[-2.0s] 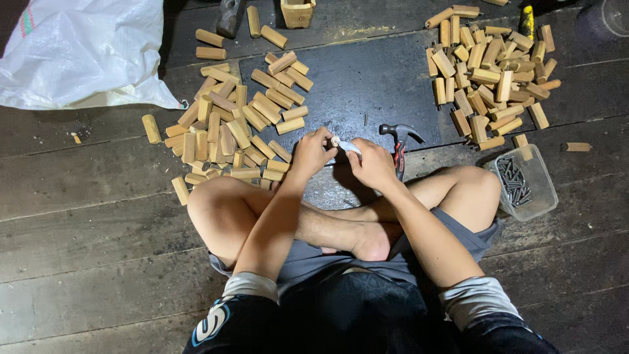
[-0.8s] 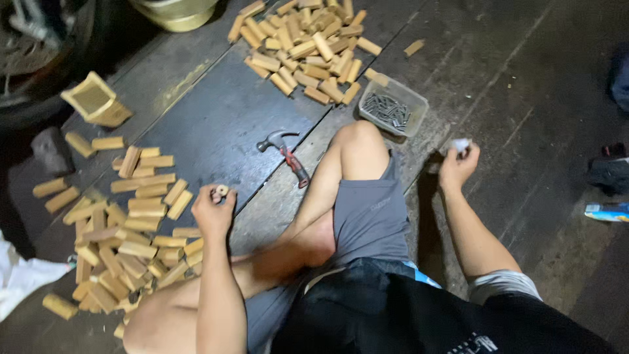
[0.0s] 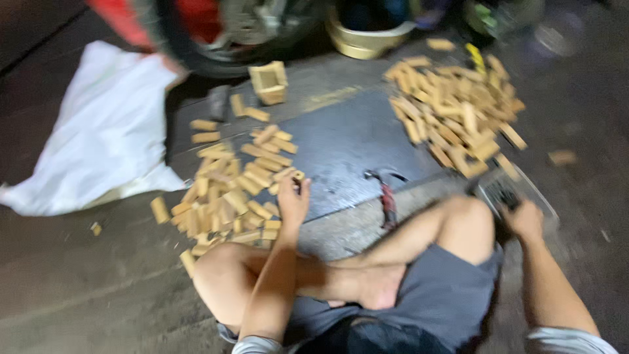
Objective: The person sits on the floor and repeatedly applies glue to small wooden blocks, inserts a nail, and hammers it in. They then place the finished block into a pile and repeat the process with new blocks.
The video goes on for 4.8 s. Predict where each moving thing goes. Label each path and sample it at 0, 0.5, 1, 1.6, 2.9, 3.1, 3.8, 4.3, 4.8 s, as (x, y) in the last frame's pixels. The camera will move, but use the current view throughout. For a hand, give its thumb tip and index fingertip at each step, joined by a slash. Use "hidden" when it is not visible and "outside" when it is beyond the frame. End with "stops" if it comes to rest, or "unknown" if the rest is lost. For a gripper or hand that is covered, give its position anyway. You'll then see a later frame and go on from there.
claw hammer with red and black handle: (387, 195) (387, 195) (387, 195) (387, 195) (377, 177) (373, 172) (340, 186) (329, 187) (341, 182)
small wooden block: (298, 177) (308, 179) (315, 184) (324, 184) (319, 181) (319, 180) (318, 181) (317, 185) (318, 180)
left hand: (307, 180)/(295, 173) (312, 185)/(308, 175) (317, 191)/(311, 183) (322, 194)/(318, 183) (321, 188)/(315, 179) (320, 188)/(315, 177) (319, 190)/(313, 182) stops
right hand: (498, 204)/(505, 197) (503, 200)/(505, 200) (401, 170)/(397, 167) (325, 183)/(322, 180) (372, 191)/(377, 183) (359, 188)/(368, 177) (337, 202)/(335, 186) (328, 199)/(324, 184) (337, 198)/(335, 183)

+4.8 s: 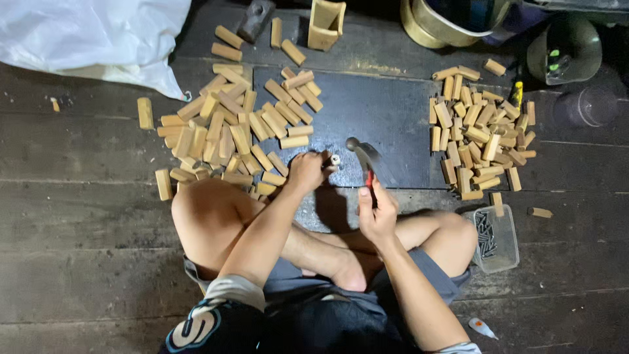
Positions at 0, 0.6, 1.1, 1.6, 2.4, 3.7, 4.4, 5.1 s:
small white glue bottle: (481, 327) (481, 327) (481, 327) (481, 327) (481, 327) (481, 327) (481, 327) (488, 340)
claw hammer with red and black handle: (370, 175) (368, 173) (367, 173) (366, 170) (345, 215) stops
small wooden block: (333, 160) (334, 158) (334, 159) (332, 155) (362, 187) (545, 180) stops
small wooden block: hidden hidden hidden hidden hidden (309, 132) (320, 142) (340, 161)
left hand: (330, 172)/(326, 160) (332, 170)/(328, 157) (333, 170)/(326, 161) (327, 167)/(327, 153) (370, 203)/(364, 189) (305, 123)/(302, 118) (321, 128)/(322, 121) (338, 168)/(344, 154)
right hand: (364, 190)/(367, 175) (364, 188)/(365, 173) (364, 188)/(367, 175) (366, 185)/(366, 171) (365, 198)/(369, 193) (361, 166)/(361, 153) (399, 167)/(403, 159) (480, 322)/outside

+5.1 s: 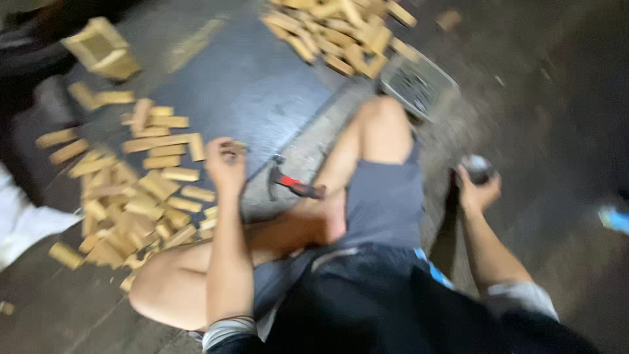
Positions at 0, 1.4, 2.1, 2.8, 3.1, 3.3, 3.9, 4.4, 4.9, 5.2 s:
small white glue bottle: (477, 165) (259, 152) (255, 152) (256, 150) (352, 114) (449, 125) (443, 170) stops
dark metal nail: hidden (268, 114) (268, 114) (268, 114) (268, 114) (268, 114) (268, 114) (266, 123) (263, 132) (261, 138)
left hand: (240, 154)/(230, 141) (244, 157)/(237, 145) (245, 158)/(240, 146) (245, 157)/(239, 145) (241, 157)/(233, 145) (242, 156)/(229, 146) (249, 154)/(233, 152) stops
right hand: (457, 159)/(496, 168) (264, 159)/(260, 150) (261, 157)/(257, 151) (260, 156)/(258, 147) (345, 124)/(352, 113) (440, 125)/(454, 121) (420, 165)/(425, 162) (283, 113)/(281, 111) (287, 126)/(288, 123) (258, 138)/(257, 136)

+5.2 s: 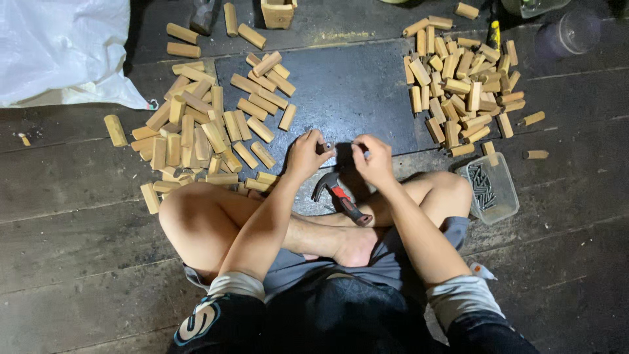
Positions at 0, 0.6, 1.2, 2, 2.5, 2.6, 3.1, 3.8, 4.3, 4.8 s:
claw hammer with red and black handle: (339, 193) (339, 193) (338, 191) (374, 142) (348, 146) (354, 142) (344, 140) (386, 170) (358, 157) (359, 144)
small wooden block: (325, 148) (326, 147) (330, 143) (327, 136) (324, 138) (323, 137) (321, 135) (324, 130) (329, 137) (330, 133)
dark metal nail: (358, 147) (332, 145) (330, 142) (328, 135) hidden hidden hidden hidden hidden hidden
left hand: (331, 154)/(320, 144) (327, 154)/(324, 141) (332, 148)/(326, 135) (325, 146)/(322, 136) (322, 148)/(322, 135) (321, 148)/(318, 135) (321, 146)/(318, 133) (327, 139)/(324, 117) (333, 143)/(335, 130) (331, 140)/(331, 138)
right hand: (353, 144)/(353, 142) (338, 148)/(337, 147) (338, 177)/(352, 173) (373, 156)/(367, 144) (347, 155)/(345, 144) (354, 154)/(353, 145) (347, 151)/(343, 140) (384, 181)/(383, 172) (355, 164)/(353, 154) (358, 156)/(359, 148)

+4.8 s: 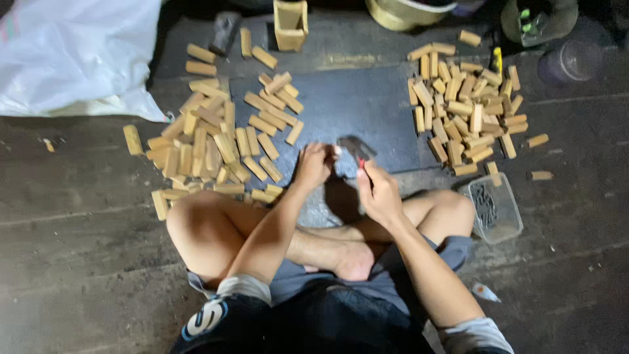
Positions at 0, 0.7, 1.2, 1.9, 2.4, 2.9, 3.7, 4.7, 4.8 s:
claw hammer with red and black handle: (361, 161) (355, 163) (360, 162) (375, 166) stops
small wooden block: (335, 150) (335, 153) (336, 150) (348, 162) (478, 114) (458, 105) stops
small wooden block: (294, 133) (294, 133) (294, 133) (294, 133) (302, 127) (306, 139) (315, 151) stops
left hand: (335, 157)/(335, 155) (336, 159)/(335, 152) (337, 157)/(332, 151) (347, 174)/(339, 133) (305, 140)/(300, 126) (309, 140)/(301, 138) (315, 162)/(308, 149) (328, 158)/(321, 147) (327, 157)/(319, 146)
right hand: (360, 173)/(361, 165) (354, 173)/(352, 165) (355, 173)/(358, 168) (345, 170)/(347, 156) (489, 132)/(525, 126) (472, 209)/(482, 210) (430, 153)/(438, 146) (474, 201)/(483, 202) (494, 187)/(498, 187)

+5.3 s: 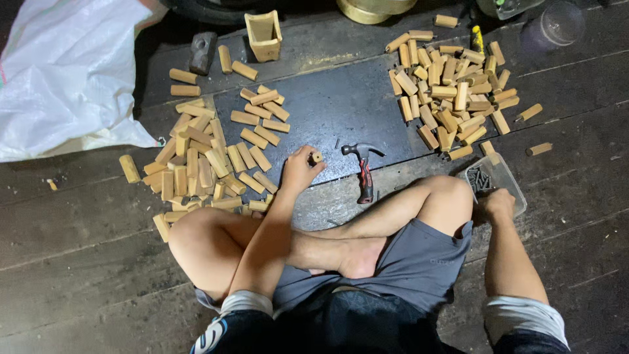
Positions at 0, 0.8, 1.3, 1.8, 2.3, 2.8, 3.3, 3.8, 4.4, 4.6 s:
small white glue bottle: (502, 274) (502, 274) (499, 276) (504, 212) (345, 165) (343, 164) (340, 162) (340, 160) (529, 216) (525, 270)
right hand: (477, 201)/(488, 200) (461, 186)/(460, 187) (484, 268)/(519, 285) (491, 215)/(510, 214) (347, 172)/(347, 162) (343, 170)/(341, 160) (342, 168)/(340, 161) (342, 166)/(340, 157) (511, 217)/(534, 212) (516, 265)/(529, 272)

